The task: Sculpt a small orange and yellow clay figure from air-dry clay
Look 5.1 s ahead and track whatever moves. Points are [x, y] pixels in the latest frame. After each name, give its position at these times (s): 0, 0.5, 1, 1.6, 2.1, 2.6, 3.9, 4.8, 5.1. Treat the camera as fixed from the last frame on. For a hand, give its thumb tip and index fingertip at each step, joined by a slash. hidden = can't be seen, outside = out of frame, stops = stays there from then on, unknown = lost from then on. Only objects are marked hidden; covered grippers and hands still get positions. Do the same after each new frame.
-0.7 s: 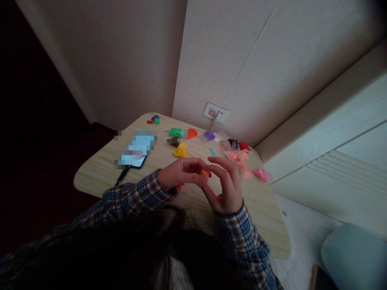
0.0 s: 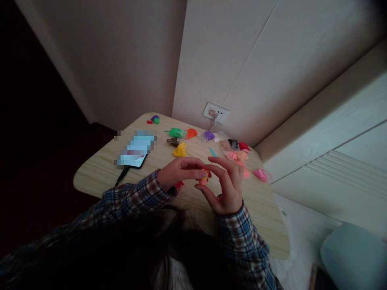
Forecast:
orange and yellow clay figure: [204, 177] [204, 175] [203, 169] [202, 171] [204, 174] [203, 174] [203, 175] [202, 172] [201, 171]
right hand: [198, 183]/[204, 167] [198, 183]/[204, 165] [209, 181]/[211, 164] [200, 181]/[204, 164] stops

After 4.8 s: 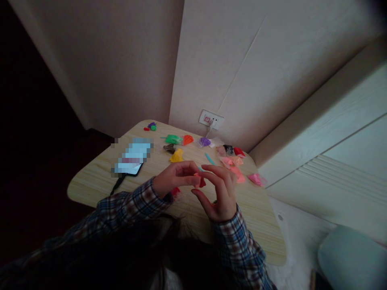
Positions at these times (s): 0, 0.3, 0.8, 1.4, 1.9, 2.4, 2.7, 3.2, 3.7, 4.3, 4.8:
left hand: [204, 181]/[200, 180] [204, 180]/[200, 178] [204, 180]/[202, 182] [204, 191]/[207, 182] [204, 184]/[202, 183] [203, 179]/[207, 178] [203, 180]/[203, 177] [203, 178]/[203, 176] [203, 181]/[201, 176] [205, 184]/[202, 182] [204, 178]/[200, 181]
right hand: [195, 189]/[199, 173] [197, 188]/[200, 172] [194, 188]/[198, 171] [197, 187]/[200, 173] [195, 189]/[199, 174] [198, 187]/[201, 171] [200, 186]/[203, 171] [201, 186]/[203, 175] [198, 189]/[202, 173] [197, 190]/[201, 174] [216, 198]/[216, 186]

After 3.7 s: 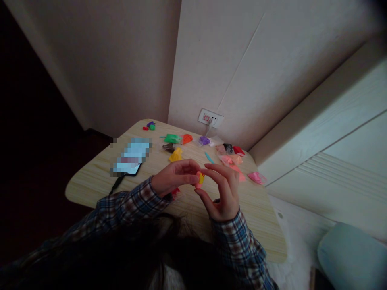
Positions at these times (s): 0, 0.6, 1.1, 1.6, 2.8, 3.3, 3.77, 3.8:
left hand: [203, 180]/[200, 175] [205, 183]/[202, 181] [204, 177]/[199, 180] [206, 183]/[203, 184] stops
right hand: [198, 188]/[202, 172] [197, 189]/[201, 173] [216, 197]/[216, 185] [212, 192]/[207, 183] [189, 197]/[196, 172] [189, 194]/[194, 173] [190, 193]/[196, 173] [192, 194]/[198, 173]

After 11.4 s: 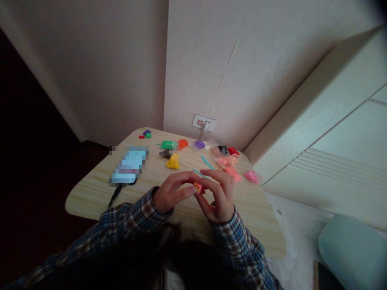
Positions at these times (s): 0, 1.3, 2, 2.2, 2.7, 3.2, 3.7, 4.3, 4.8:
left hand: [199, 188]/[203, 191] [199, 187]/[203, 188] [200, 183]/[202, 183] [198, 182]/[200, 183] [198, 185]/[199, 185] stops
right hand: [198, 189]/[197, 181] [215, 211]/[211, 197] [212, 192]/[203, 183] [213, 195]/[203, 184] [214, 195]/[202, 186] [216, 194]/[202, 185] [219, 200]/[203, 191] [218, 198]/[202, 187] [218, 198]/[202, 187]

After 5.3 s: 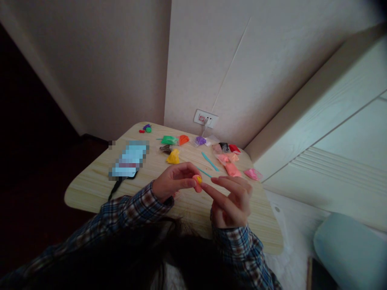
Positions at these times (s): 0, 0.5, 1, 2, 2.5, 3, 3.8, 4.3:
orange and yellow clay figure: [198, 183] [198, 184] [198, 183] [196, 173] [193, 183] [196, 185] stops
left hand: [199, 184]/[198, 180] [199, 183]/[201, 179] [199, 181]/[203, 178] [199, 178]/[197, 173] [178, 172]/[180, 170] [184, 173]/[183, 175] [198, 179]/[195, 179] [197, 183]/[194, 182]
right hand: [218, 196]/[202, 187] [215, 193]/[200, 180] [212, 191]/[204, 175] [194, 181]/[199, 169] [191, 187]/[194, 179] [190, 190]/[194, 178] [199, 177]/[197, 179] [199, 178]/[197, 179]

